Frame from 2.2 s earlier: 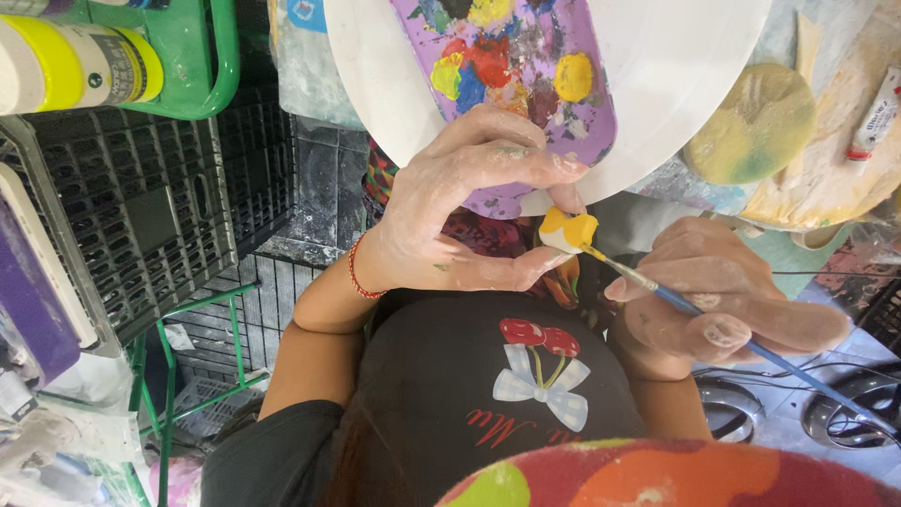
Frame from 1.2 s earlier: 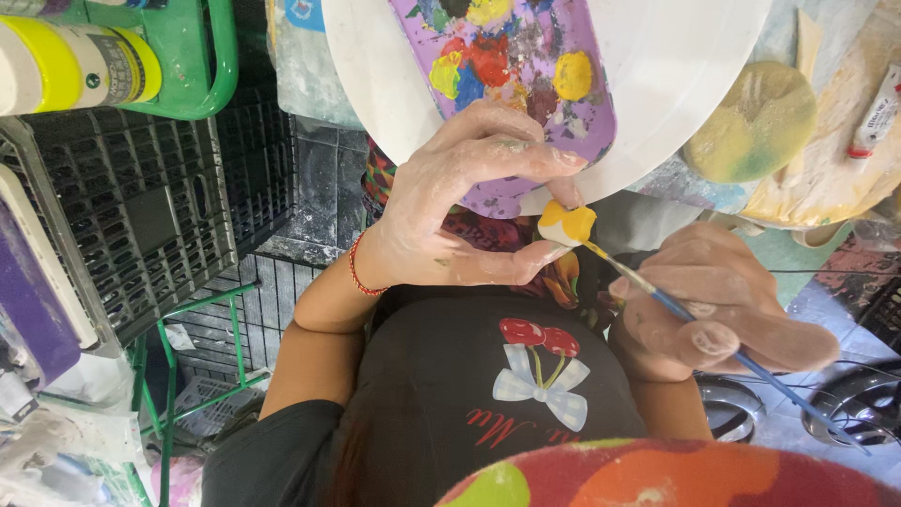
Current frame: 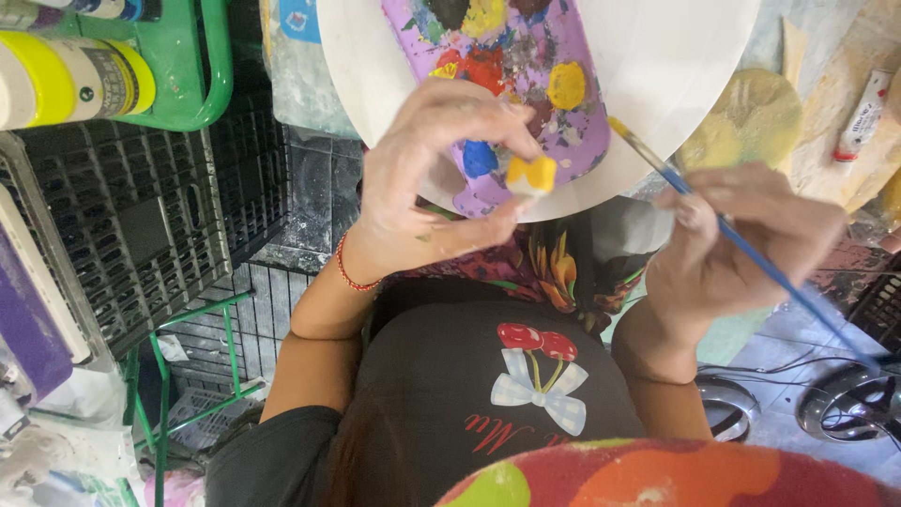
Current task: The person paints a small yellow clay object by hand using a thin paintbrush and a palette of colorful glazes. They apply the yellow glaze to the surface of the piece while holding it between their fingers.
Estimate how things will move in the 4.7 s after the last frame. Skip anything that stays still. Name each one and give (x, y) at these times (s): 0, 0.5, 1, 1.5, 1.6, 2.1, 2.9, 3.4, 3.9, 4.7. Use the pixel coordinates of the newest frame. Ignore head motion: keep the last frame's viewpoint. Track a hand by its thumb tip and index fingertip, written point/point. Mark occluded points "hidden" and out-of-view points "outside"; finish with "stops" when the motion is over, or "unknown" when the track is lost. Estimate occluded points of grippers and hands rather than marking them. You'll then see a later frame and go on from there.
small yellow and white clay piece: (531, 175) (520, 127) (576, 48) outside outside outside outside (620, 14) (593, 63) (577, 89)
thin blue paintbrush: (743, 246) (842, 184) outside hidden hidden outside (776, 232) (763, 234) (744, 251) (712, 242)
left hand: (528, 197)/(514, 115) (517, 158)/(493, 64) (550, 100)/outside unknown
right hand: (695, 195)/(735, 198) (805, 149)/(814, 146) outside outside unknown

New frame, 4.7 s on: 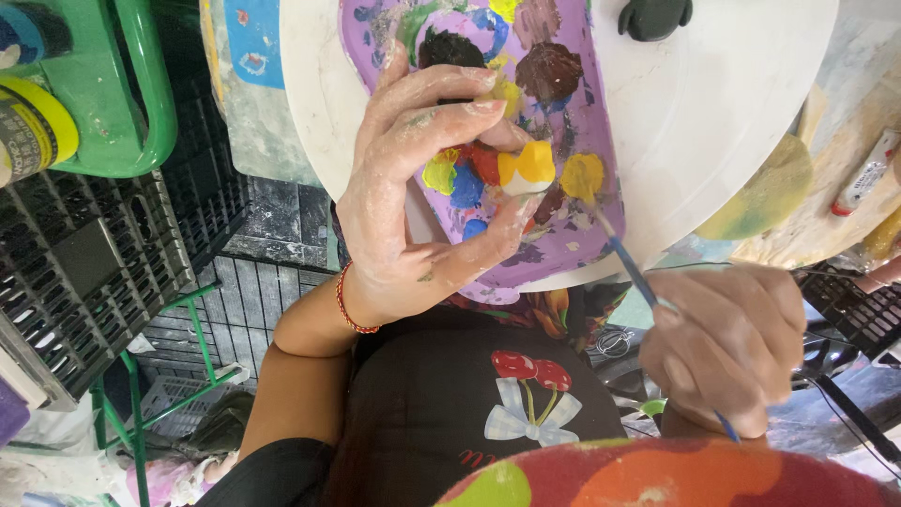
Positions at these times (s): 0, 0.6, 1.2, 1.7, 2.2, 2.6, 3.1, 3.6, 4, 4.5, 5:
small yellow and white clay piece: (527, 168) (533, 176) (534, 181) (534, 182) (534, 186) (534, 186) (536, 190) (539, 193) stops
thin blue paintbrush: (657, 310) (650, 312) (679, 319) (679, 323) (706, 323) (680, 320) (655, 312) (662, 317) (666, 322) (708, 329) (722, 338)
left hand: (516, 197)/(488, 113) (526, 204)/(496, 121) (529, 207)/(505, 126) (525, 210)/(506, 125) (526, 216)/(508, 133) (529, 215)/(509, 135) (531, 217)/(510, 134) (536, 221)/(516, 140) stops
right hand: (678, 325)/(680, 317) (655, 325)/(669, 330) (682, 329)/(674, 312) (678, 323)/(693, 313) (708, 306)/(693, 308) (697, 319)/(686, 308) (658, 324)/(674, 329) (662, 332)/(683, 334) (668, 344)/(686, 339) (736, 334)/(741, 330) (747, 351)/(754, 333)

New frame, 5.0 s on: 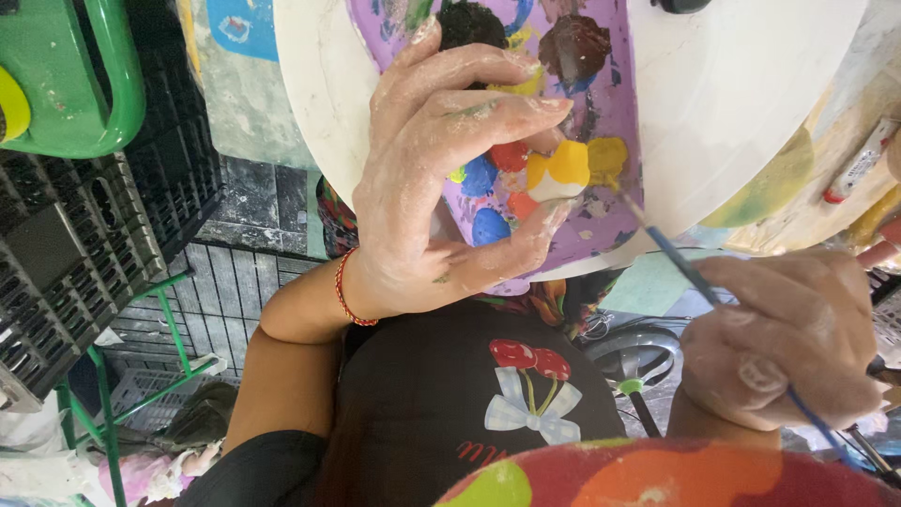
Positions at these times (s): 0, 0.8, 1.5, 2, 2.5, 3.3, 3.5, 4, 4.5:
small yellow and white clay piece: (558, 170) (555, 164) (543, 154) (544, 164) (549, 159) (553, 162) (554, 163) (554, 167) (546, 152)
thin blue paintbrush: (728, 318) (675, 297) (732, 314) (715, 314) (681, 301) (747, 271) (719, 290) (648, 282) (658, 282)
left hand: (549, 200)/(537, 114) (543, 197)/(535, 119) (541, 177)/(519, 116) (539, 193)/(515, 124) (535, 188)/(523, 103) (542, 194)/(508, 109) (545, 196)/(508, 110) (550, 196)/(503, 106) (543, 190)/(489, 84)
right hand: (755, 331)/(760, 313) (683, 304)/(691, 306) (717, 295)/(706, 296) (708, 318)/(717, 312) (687, 314)/(705, 315) (816, 318)/(825, 259) (746, 306)/(721, 279) (661, 285)/(659, 288) (662, 299)/(661, 283)

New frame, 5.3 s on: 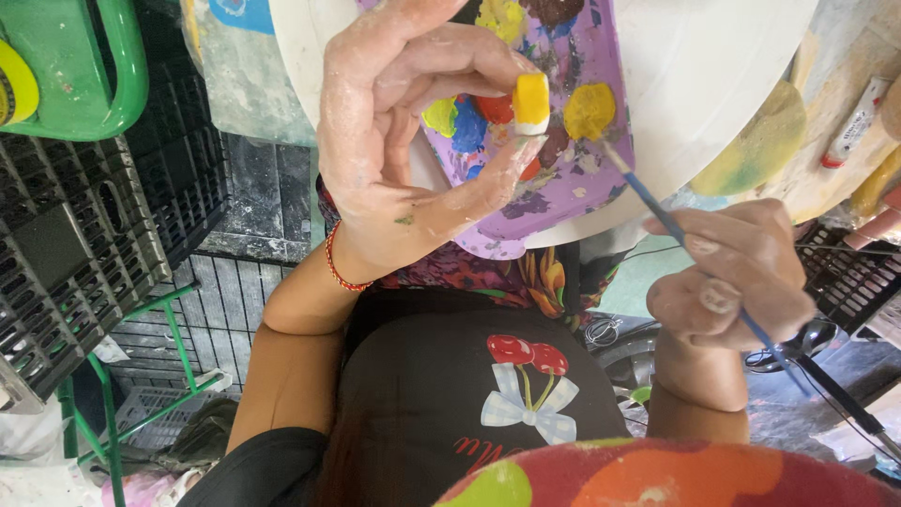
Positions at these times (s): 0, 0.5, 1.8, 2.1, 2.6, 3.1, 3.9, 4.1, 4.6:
small yellow and white clay piece: (531, 103) (535, 107) (533, 119) (529, 171) (547, 192) (547, 187) (552, 182) stops
thin blue paintbrush: (704, 265) (674, 258) (684, 243) (705, 247) (736, 323) (622, 321) (584, 326) (654, 332) (724, 304)
left hand: (531, 143)/(449, 4) (531, 150)/(448, 9) (522, 163)/outside (516, 199)/outside (525, 215)/(436, 31) (526, 201)/(438, 59) (536, 207)/(462, 71) (534, 195)/(463, 66) (533, 196)/(471, 66)
right hand: (725, 274)/(719, 246) (679, 263)/(683, 260) (697, 247)/(668, 224) (730, 246)/(693, 209) (804, 397)/(767, 310) (595, 295)/(627, 350) (576, 302)/(606, 355) (649, 343)/(698, 337) (780, 342)/(784, 287)

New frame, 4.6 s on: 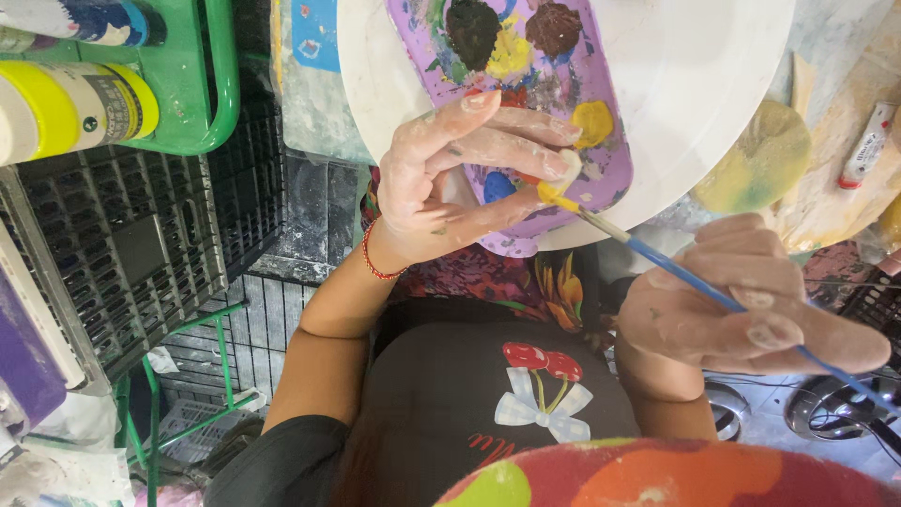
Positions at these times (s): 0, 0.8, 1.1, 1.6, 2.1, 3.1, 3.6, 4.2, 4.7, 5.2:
small yellow and white clay piece: (559, 176) (554, 176) (557, 177) (557, 184) (583, 231) (589, 237) (592, 234) (595, 215) (604, 210) (604, 212)
thin blue paintbrush: (724, 300) (612, 321) (711, 312) (663, 333) (732, 312) (752, 290) (755, 292) (764, 270) (764, 256) (761, 246)
left hand: (547, 200)/(491, 81) (546, 204)/(489, 88) (546, 204)/(491, 98) (550, 212)/(502, 129) (562, 257)/(527, 119) (570, 263)/(551, 116) (569, 263)/(551, 116) (586, 240)/(552, 105) (594, 238)/(566, 99) (589, 237)/(572, 89)
right hand: (776, 333)/(778, 283) (629, 347)/(677, 375) (750, 368)/(788, 344) (672, 343)/(761, 399) (757, 333)/(787, 303) (871, 341)/(791, 283) outside/(810, 284) outside/(826, 266) outside/(847, 234) (900, 291)/(854, 235)

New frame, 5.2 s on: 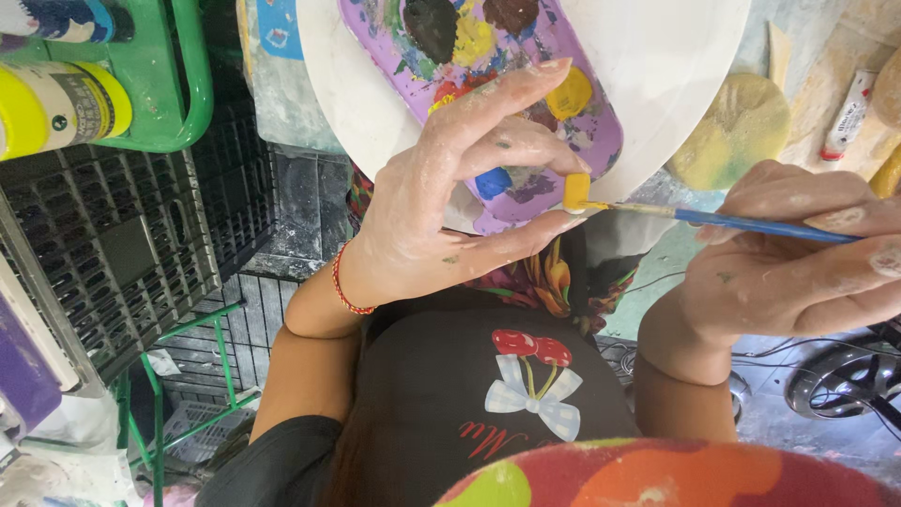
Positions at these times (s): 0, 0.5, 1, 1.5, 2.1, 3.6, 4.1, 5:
small yellow and white clay piece: (576, 193) (575, 197) (576, 200) (574, 199) (578, 209) (684, 252) (837, 316) hidden
thin blue paintbrush: (743, 224) (743, 236) (746, 239) (735, 263) (751, 268) (875, 277) outside outside
left hand: (565, 221)/(532, 67) (570, 222)/(531, 70) (567, 226)/(531, 79) (564, 227)/(540, 90) (563, 220)/(576, 123) (631, 276)/(755, 27) unknown
right hand: (883, 263)/(837, 208) (873, 257)/(831, 225) (887, 266)/(824, 221) (867, 291)/(801, 244) (870, 339)/(784, 271) outside outside outside

